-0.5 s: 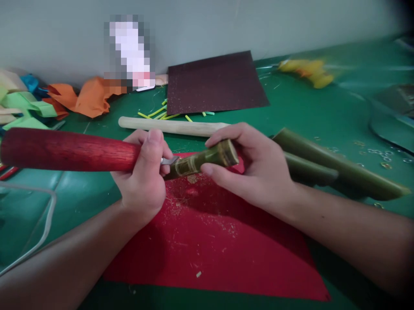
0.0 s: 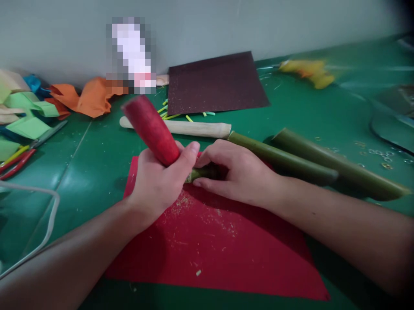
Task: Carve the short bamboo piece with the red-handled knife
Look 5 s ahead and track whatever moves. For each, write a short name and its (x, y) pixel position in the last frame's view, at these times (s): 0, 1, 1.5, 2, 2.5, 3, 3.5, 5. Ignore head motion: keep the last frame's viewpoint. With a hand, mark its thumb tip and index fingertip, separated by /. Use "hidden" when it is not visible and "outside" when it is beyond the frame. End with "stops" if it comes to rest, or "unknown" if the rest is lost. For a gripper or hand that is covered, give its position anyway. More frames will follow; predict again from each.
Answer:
red-handled carving knife: (158, 140) (182, 149) (168, 141) (176, 147) (167, 140) (165, 137) (158, 139) (159, 146)
left hand: (194, 144)/(185, 169) (207, 159)/(196, 171) (199, 150)/(186, 168) (203, 157)/(193, 170) (198, 145)/(187, 165) (198, 145)/(188, 165) (192, 145)/(181, 163) (196, 150)/(185, 170)

